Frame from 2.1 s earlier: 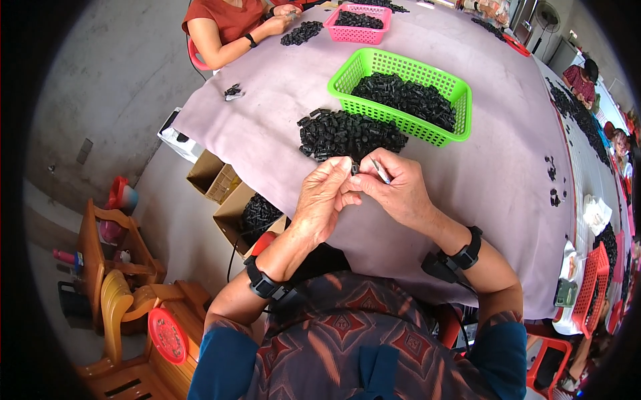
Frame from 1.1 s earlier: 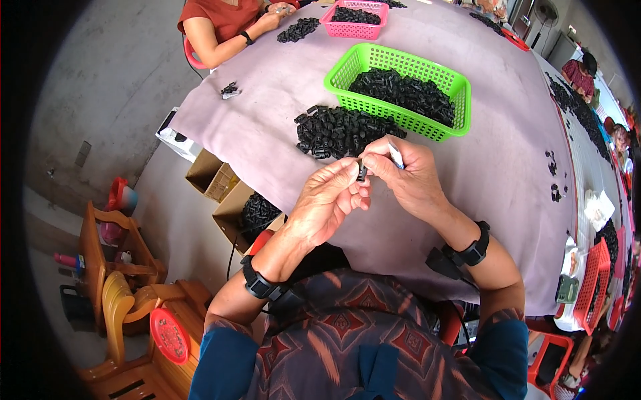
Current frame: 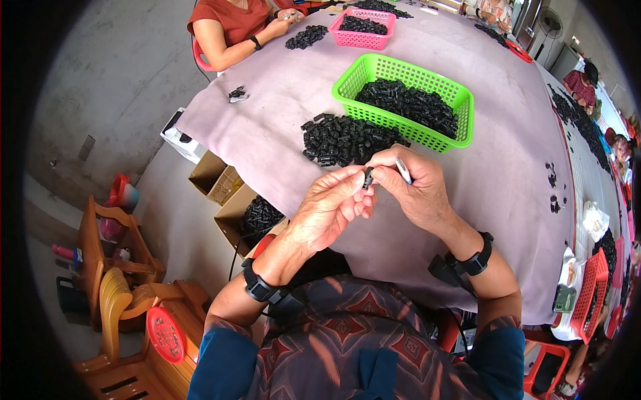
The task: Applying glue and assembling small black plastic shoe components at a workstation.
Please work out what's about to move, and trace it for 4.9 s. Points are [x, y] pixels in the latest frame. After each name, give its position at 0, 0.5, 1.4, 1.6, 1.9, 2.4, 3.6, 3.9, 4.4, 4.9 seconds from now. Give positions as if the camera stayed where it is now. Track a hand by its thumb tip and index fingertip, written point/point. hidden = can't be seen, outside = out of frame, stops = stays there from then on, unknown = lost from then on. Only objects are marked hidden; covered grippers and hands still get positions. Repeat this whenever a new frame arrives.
small white and silver blade tool: [404, 170] [384, 178] [388, 178] [387, 175] [387, 177] [388, 166] [392, 174] [395, 172] [398, 166] [399, 164]
small black plastic component: [368, 178] [359, 168] [362, 169] [360, 170] [360, 168] [364, 173] [368, 173] stops
left hand: [358, 172]/[370, 174] [347, 164]/[361, 162] [347, 168]/[358, 162] [351, 170]/[360, 163] [348, 167]/[357, 161] [352, 173]/[361, 166] [359, 171]/[371, 175] [359, 175]/[371, 176] [362, 179]/[370, 172] [356, 177]/[366, 171]
right hand: [375, 171]/[374, 169] [368, 188]/[377, 174] [369, 184]/[378, 178] [372, 178]/[383, 173] [371, 181]/[382, 178] [376, 170]/[385, 168] [369, 176]/[376, 171] [369, 177]/[378, 172] [374, 166]/[385, 172] [374, 165]/[380, 170]

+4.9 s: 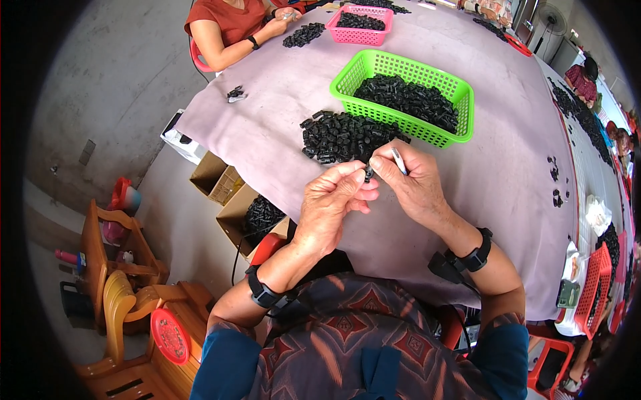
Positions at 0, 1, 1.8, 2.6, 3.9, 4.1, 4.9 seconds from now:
small white and silver blade tool: [399, 160] [391, 168] [443, 118] [389, 156] [404, 166] [406, 160] [401, 165]
left hand: [356, 173]/[366, 167] [353, 171]/[364, 168] [343, 163]/[355, 164] [352, 171]/[357, 170] [354, 172]/[359, 168] [355, 173]/[359, 168] [359, 176]/[367, 168]
right hand: [374, 161]/[380, 166] [364, 174]/[378, 168] [419, 121]/[428, 120] [382, 164]/[390, 157] [375, 169]/[375, 160] [377, 166]/[374, 163] [373, 166]/[384, 169]

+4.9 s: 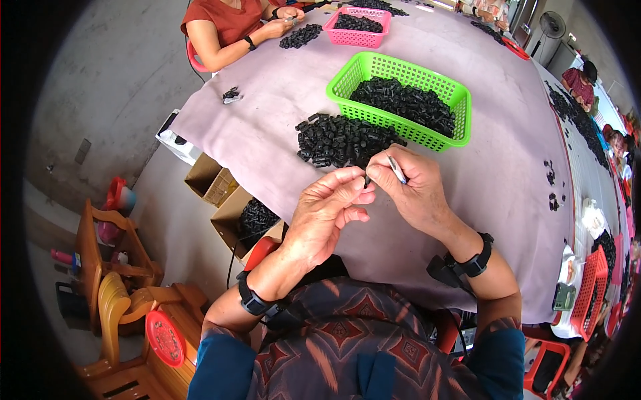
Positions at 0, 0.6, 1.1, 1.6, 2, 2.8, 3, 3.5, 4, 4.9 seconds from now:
small white and silver blade tool: [398, 170] [404, 166] [396, 172] [401, 167] [399, 167] [376, 181] [376, 180] [404, 151] [391, 175] [398, 174]
small black plastic component: [367, 180] [366, 174] [368, 177] [370, 181] [361, 175] [356, 167] [355, 168] [354, 168] [367, 175] [366, 185]
left hand: [355, 181]/[363, 173] [357, 182]/[365, 172] [356, 179]/[366, 174] [358, 181]/[368, 176] [353, 174]/[366, 172] [340, 169]/[354, 161] [341, 167]/[355, 163] [344, 168]/[356, 162] [353, 179]/[364, 169] [359, 179]/[369, 176]
right hand: [369, 171]/[380, 173] [374, 163]/[380, 166] [367, 180]/[373, 169] [374, 167]/[375, 172] [372, 171]/[378, 162] [365, 189]/[367, 179] [365, 188]/[367, 179] [399, 162]/[400, 154] [366, 185]/[370, 167] [369, 178]/[375, 174]

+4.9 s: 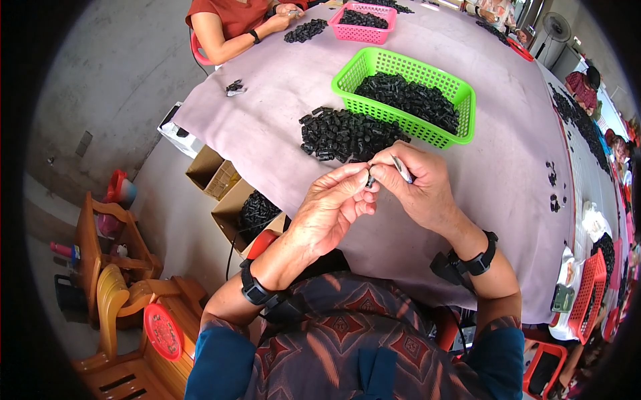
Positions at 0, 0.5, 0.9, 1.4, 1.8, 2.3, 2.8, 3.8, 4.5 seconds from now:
small white and silver blade tool: [402, 169] [400, 170] [397, 165] [379, 180] [379, 177] [411, 144] [397, 170] [394, 152] [388, 170]
small black plastic component: [370, 179] [369, 176] [363, 167] [359, 164] [360, 165] [367, 169] [369, 175] hidden hidden
left hand: [363, 173]/[373, 170] [360, 171]/[370, 168] [349, 164]/[360, 158] [342, 159]/[356, 155] [345, 164]/[359, 157] [353, 168]/[363, 162] [358, 171]/[369, 169] [339, 162]/[347, 163] [356, 168]/[362, 165]
right hand: [373, 172]/[379, 169] [371, 176]/[376, 166] [372, 171]/[383, 161] [362, 191]/[370, 172] [364, 188]/[373, 179] [395, 156]/[402, 151] [369, 177]/[378, 168] [388, 158]/[396, 147] [367, 180]/[377, 161]

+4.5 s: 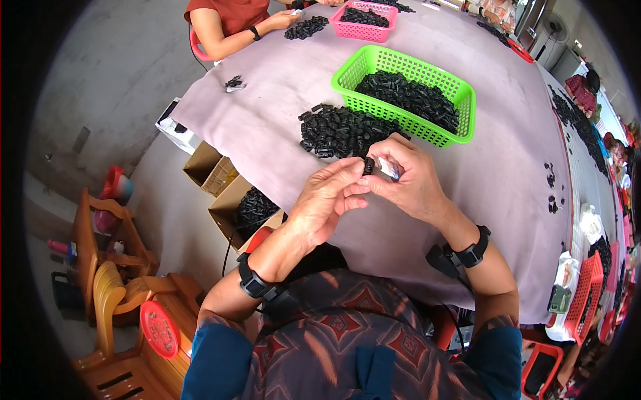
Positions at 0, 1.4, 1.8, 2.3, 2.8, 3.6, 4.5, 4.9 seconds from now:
small white and silver blade tool: [388, 168] [399, 171] [407, 167] [409, 160] [397, 173] [400, 171] [407, 161] [449, 119]
left hand: [355, 166]/[361, 163] [357, 163]/[374, 167] [362, 166]/[376, 174] [363, 173]/[371, 167] [354, 168]/[367, 162] [355, 166]/[370, 166] [356, 165]/[370, 167] [321, 145]/[330, 144]
right hand: [366, 178]/[377, 159] [370, 178]/[369, 158] [375, 171]/[374, 167] [381, 160]/[382, 165] [369, 177]/[372, 157] [374, 170]/[375, 156] [384, 160]/[388, 152] [436, 114]/[443, 106]

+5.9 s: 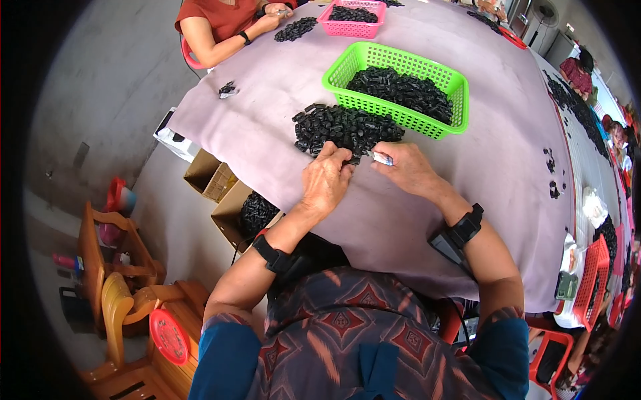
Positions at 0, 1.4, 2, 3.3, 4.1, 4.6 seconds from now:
small white and silver blade tool: [382, 158] [391, 151] [393, 163] [400, 166] stops
left hand: [349, 167]/[348, 155] [366, 164]/[372, 160] [351, 159]/[363, 160] [353, 159]/[373, 166] [363, 176]/[370, 164] [353, 163]/[368, 158]
right hand: [376, 165]/[381, 157] [368, 154]/[373, 151] [364, 170]/[369, 154] [364, 178]/[365, 160] [372, 156]/[387, 167] [367, 171]/[369, 157]

